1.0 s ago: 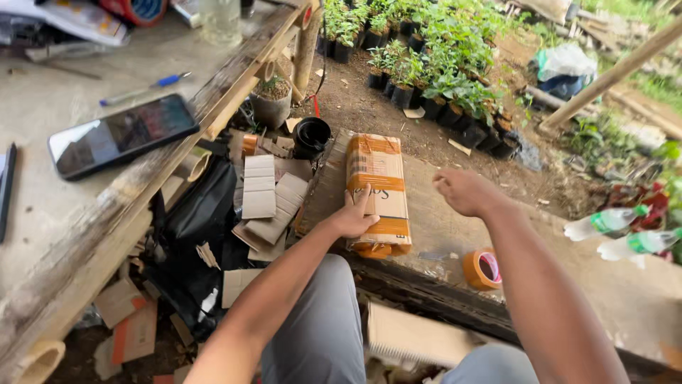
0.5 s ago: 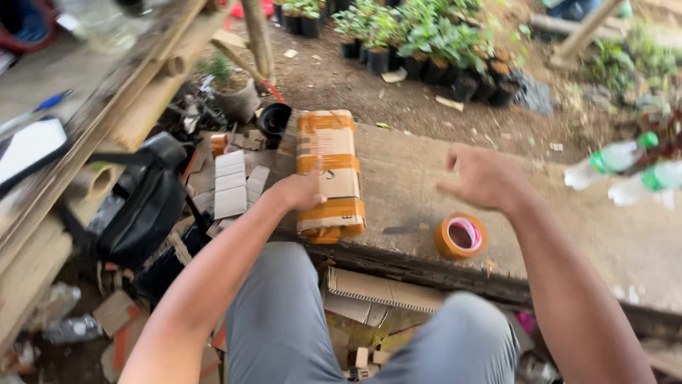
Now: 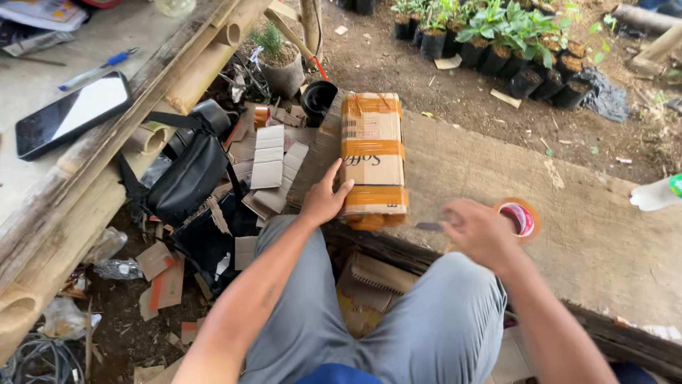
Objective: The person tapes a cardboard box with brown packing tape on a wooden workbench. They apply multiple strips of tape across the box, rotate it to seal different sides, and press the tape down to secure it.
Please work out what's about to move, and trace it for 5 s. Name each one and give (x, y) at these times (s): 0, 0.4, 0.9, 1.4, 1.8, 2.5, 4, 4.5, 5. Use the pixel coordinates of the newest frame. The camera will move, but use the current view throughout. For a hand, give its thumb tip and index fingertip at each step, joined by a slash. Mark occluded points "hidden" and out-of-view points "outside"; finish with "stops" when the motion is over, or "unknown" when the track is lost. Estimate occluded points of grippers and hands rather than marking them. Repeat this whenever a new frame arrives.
strip of brown packing tape: (372, 223) (372, 223) (377, 231) (376, 228) (376, 228) hidden (380, 226) (385, 231) (386, 229)
left hand: (355, 181)/(340, 155) (365, 243)/(360, 231) (372, 250)/(370, 246) (369, 297)/(361, 293) (381, 241)/(379, 236) (410, 217)/(412, 212) (377, 236)/(378, 231) (379, 236)/(379, 244) (379, 240)/(382, 243)
right hand: (446, 230)/(448, 215) (425, 246)/(420, 225) (412, 222)/(410, 214) (418, 220)/(426, 199) (420, 217)/(426, 200) (422, 214)/(425, 204) (402, 257)/(404, 252) (397, 248)/(402, 234) (388, 245)/(398, 249)

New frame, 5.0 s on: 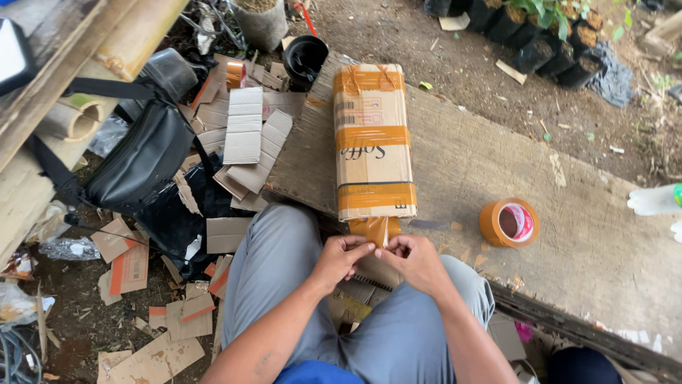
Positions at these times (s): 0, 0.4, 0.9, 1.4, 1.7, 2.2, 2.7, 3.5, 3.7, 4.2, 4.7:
strip of brown packing tape: (378, 234) (385, 238) (379, 241) (376, 243) (373, 242) (368, 245) (367, 245) (370, 248) stops
left hand: (370, 246)/(372, 248) (363, 241)/(373, 251) (366, 248)/(371, 255) (372, 248)/(368, 247) (368, 247)/(364, 247) (361, 243)/(354, 248) (363, 251)/(353, 255) (363, 265)/(364, 282) (350, 256)/(339, 243) (375, 241)/(382, 205) (375, 236)/(378, 203)
right hand: (380, 252)/(390, 257) (387, 254)/(390, 259) (391, 266)/(398, 263) (397, 238)/(411, 240) (396, 232)/(409, 235) (392, 233)/(405, 236) (390, 248)/(406, 234) (376, 246)/(370, 256) (377, 246)/(369, 251) (381, 246)/(375, 249) (376, 252)/(369, 256)

